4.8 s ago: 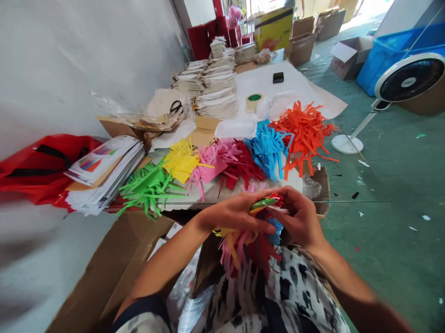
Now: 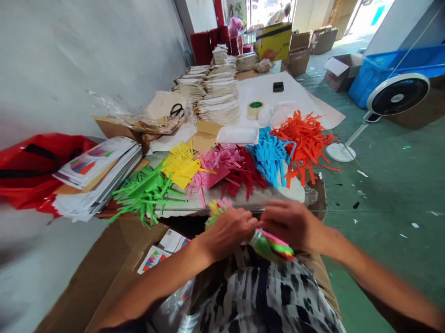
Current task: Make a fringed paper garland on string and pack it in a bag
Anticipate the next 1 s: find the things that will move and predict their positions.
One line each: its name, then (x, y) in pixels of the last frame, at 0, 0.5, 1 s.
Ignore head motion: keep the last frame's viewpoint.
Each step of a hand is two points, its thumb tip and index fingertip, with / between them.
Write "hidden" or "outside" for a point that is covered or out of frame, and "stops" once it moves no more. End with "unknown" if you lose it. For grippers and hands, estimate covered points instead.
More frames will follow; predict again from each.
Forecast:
multicolored fringed paper garland: (254, 237) (252, 236) (234, 196)
left hand: (244, 223)/(249, 227) (241, 230)/(244, 229) (228, 204)/(235, 202)
right hand: (258, 224)/(267, 234) (257, 215)/(265, 227) (253, 225)/(258, 234)

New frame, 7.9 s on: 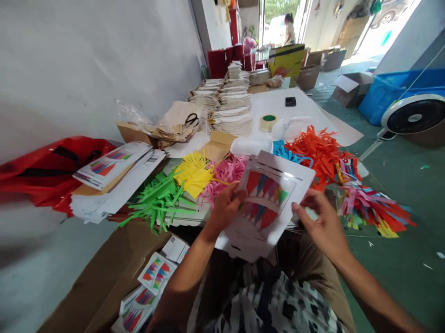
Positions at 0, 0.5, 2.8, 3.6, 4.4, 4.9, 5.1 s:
white printed packaging envelope: (266, 205) (278, 205) (330, 222) (314, 241) (300, 213) (307, 221) (309, 222)
left hand: (249, 192)/(250, 192) (260, 203)/(263, 197) (350, 269)/(341, 200) (303, 206)/(298, 200) (303, 203)/(300, 200) (320, 205)/(313, 200) (322, 205)/(314, 201)
right hand: (298, 206)/(301, 196) (307, 221)/(303, 216) (395, 228)/(329, 209) (350, 204)/(334, 195) (331, 206)/(330, 211) (342, 211)/(346, 214) (345, 211)/(355, 215)

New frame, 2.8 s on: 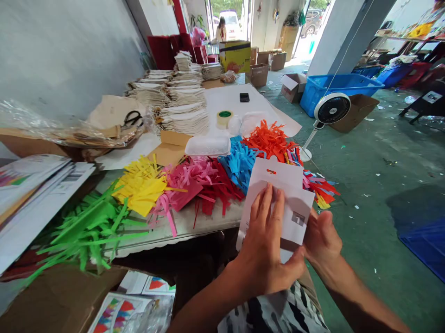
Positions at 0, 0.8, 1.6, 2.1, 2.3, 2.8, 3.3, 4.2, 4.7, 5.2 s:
white printed packaging envelope: (277, 213) (268, 233) (255, 208) (261, 215) (263, 215) (257, 211) (263, 206) (255, 206) (263, 213) (257, 213)
left hand: (297, 250)/(282, 191) (254, 202)/(252, 196) (256, 198)/(255, 194) (269, 197)/(264, 193) (270, 197)/(266, 193) (265, 195)/(260, 192) (255, 194)/(251, 187) (245, 190)/(240, 184) (244, 194)/(236, 185) (250, 199)/(242, 191)
right hand: (320, 209)/(276, 200) (292, 191)/(282, 183) (278, 196)/(279, 200) (286, 199)/(291, 200) (289, 199)/(297, 200) (284, 194)/(284, 186) (277, 185)/(280, 180) (283, 191)/(279, 181) (290, 191)/(270, 195) (281, 199)/(291, 176)

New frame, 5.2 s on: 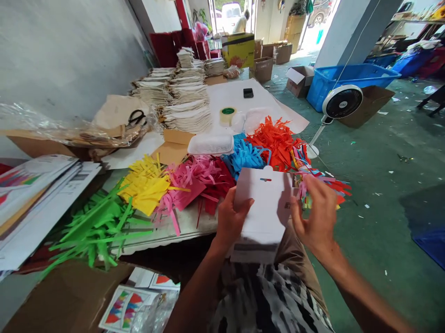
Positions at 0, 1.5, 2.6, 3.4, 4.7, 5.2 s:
white printed packaging envelope: (261, 215) (252, 223) (251, 213) (249, 202) (258, 211) (257, 212)
left hand: (253, 200)/(246, 191) (223, 197)/(228, 196) (219, 197)/(220, 194) (226, 190)/(222, 187) (248, 212)/(239, 205) (237, 197)/(237, 199)
right hand: (287, 200)/(298, 176) (260, 190)/(264, 168) (268, 226)/(259, 231) (277, 233)/(271, 231) (286, 214)/(274, 207) (283, 234)/(273, 210)

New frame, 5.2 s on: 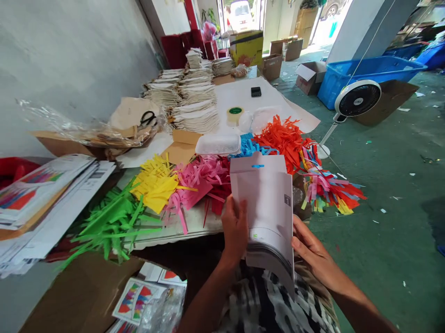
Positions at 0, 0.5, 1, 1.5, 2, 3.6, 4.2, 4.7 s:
white printed packaging envelope: (264, 215) (269, 219) (261, 231) (262, 245) (259, 253) (266, 241) (268, 237) (269, 226)
left hand: (244, 198)/(243, 200) (254, 202)/(243, 201) (259, 208)/(248, 198) (248, 221)/(245, 206) (240, 225)/(241, 220) (231, 217)/(235, 217) (229, 218)/(232, 215) (233, 225)/(230, 226)
right hand: (291, 238)/(281, 213) (303, 223)/(325, 190) (267, 190)/(270, 182) (257, 176)/(263, 182) (243, 183)/(247, 182) (278, 217)/(283, 201) (287, 220)/(285, 209) (300, 218)/(301, 220)

